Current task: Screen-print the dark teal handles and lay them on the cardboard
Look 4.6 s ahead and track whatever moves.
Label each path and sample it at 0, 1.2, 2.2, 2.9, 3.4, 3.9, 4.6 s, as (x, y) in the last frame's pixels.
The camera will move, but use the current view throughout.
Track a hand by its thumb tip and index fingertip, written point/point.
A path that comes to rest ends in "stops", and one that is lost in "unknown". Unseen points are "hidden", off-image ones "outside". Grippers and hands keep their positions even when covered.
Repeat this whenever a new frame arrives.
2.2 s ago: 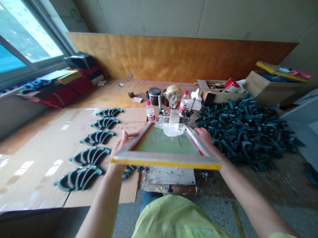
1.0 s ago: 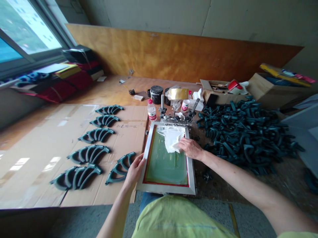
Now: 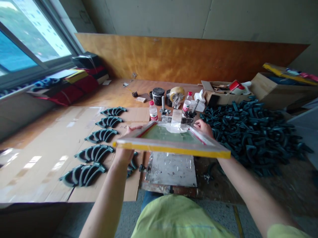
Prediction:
screen-printing frame with green mesh: (170, 138) (186, 115) (186, 115) (186, 115) (186, 115) (186, 115) (170, 148)
bunch of nested dark teal handles: (131, 165) (131, 165) (123, 168) (116, 145) (133, 113) stops
dark teal handle: hidden (211, 173) (189, 145) (174, 145) (174, 145) (173, 146) hidden
left hand: (131, 130)/(139, 130) (118, 182)/(125, 186) (134, 164)/(125, 169) (127, 149)/(121, 150) (138, 115)/(135, 114) (138, 116)/(136, 114) (137, 134)/(144, 137)
right hand: (192, 126)/(192, 124) (214, 169)/(207, 167) (189, 148)/(190, 146) (179, 147)/(175, 145) unknown

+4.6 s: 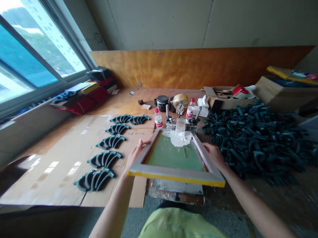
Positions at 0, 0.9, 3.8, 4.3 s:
screen-printing frame with green mesh: (175, 155) (171, 163) (174, 158) (172, 164)
small squeegee: (181, 125) (183, 152) (180, 127) (179, 139)
left hand: (144, 142)/(150, 144) (154, 160)/(154, 155) (144, 146)/(150, 146) (154, 161)/(153, 157)
right hand: (202, 144)/(199, 142) (187, 152)/(183, 155) unknown

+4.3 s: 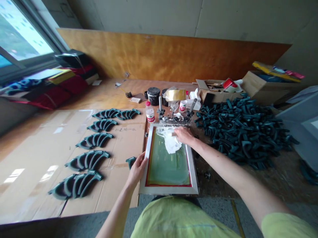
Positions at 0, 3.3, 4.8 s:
screen-printing frame with green mesh: (168, 160) (170, 150) (170, 161)
small squeegee: (175, 134) (177, 119) (175, 125)
left hand: (148, 158)/(146, 154) (133, 137)/(142, 140) (144, 153)/(145, 149)
right hand: (178, 137)/(176, 137) (189, 137)/(186, 137) (176, 127)/(173, 118)

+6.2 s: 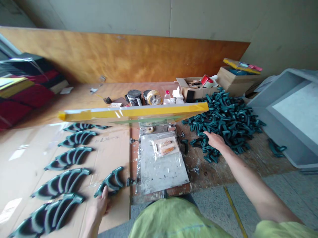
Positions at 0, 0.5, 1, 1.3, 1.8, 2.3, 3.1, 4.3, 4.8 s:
screen-printing frame with green mesh: (144, 116) (144, 116) (154, 156) (157, 164) (157, 163) (156, 164) (148, 115) (151, 114) (157, 165)
small squeegee: hidden hidden (157, 121) (157, 128) (164, 145) (158, 129) hidden hidden (161, 124)
dark teal handle: (203, 136) (163, 146) hidden hidden hidden hidden (157, 146) hidden hidden
right hand: (211, 140)/(204, 133) (164, 146)/(168, 142) unknown

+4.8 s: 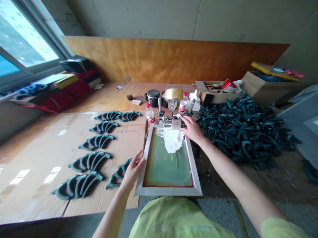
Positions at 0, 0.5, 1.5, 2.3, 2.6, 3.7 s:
screen-printing frame with green mesh: (168, 162) (168, 160) (168, 161) (183, 114) stops
small squeegee: (176, 124) (175, 138) (175, 123) hidden hidden hidden
dark teal handle: hidden hidden hidden (156, 161) (114, 189) hidden
dark teal handle: hidden hidden hidden hidden (198, 151) (174, 146)
left hand: (145, 157)/(143, 151) (147, 160)/(146, 156) (141, 152)/(143, 148) (158, 160)/(163, 163) (116, 187)/(128, 186) (133, 167)/(125, 175)
right hand: (184, 128)/(182, 120) (178, 140)/(175, 142) (177, 125)/(174, 115) (167, 166)/(164, 164) (201, 153)/(193, 151) (178, 148)/(174, 146)

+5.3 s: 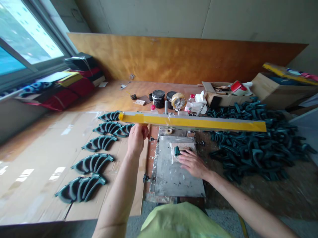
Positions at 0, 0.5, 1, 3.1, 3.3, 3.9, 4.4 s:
screen-printing frame with green mesh: (189, 122) (176, 171) (174, 168) (181, 123) (181, 123) (181, 123) (179, 164)
small squeegee: hidden (182, 131) hidden hidden hidden hidden (181, 124)
dark teal handle: (179, 152) hidden hidden (136, 161) (136, 161) (140, 170) hidden
dark teal handle: hidden hidden hidden (213, 156) (212, 156) (179, 151) hidden
left hand: (141, 122)/(145, 133) (153, 161)/(149, 152) (153, 161)/(152, 154) (140, 160)/(137, 171) (142, 162)/(137, 173) (141, 131)/(143, 133) (137, 149)/(147, 150)
right hand: (183, 165)/(178, 161) (185, 136)/(183, 127) unknown

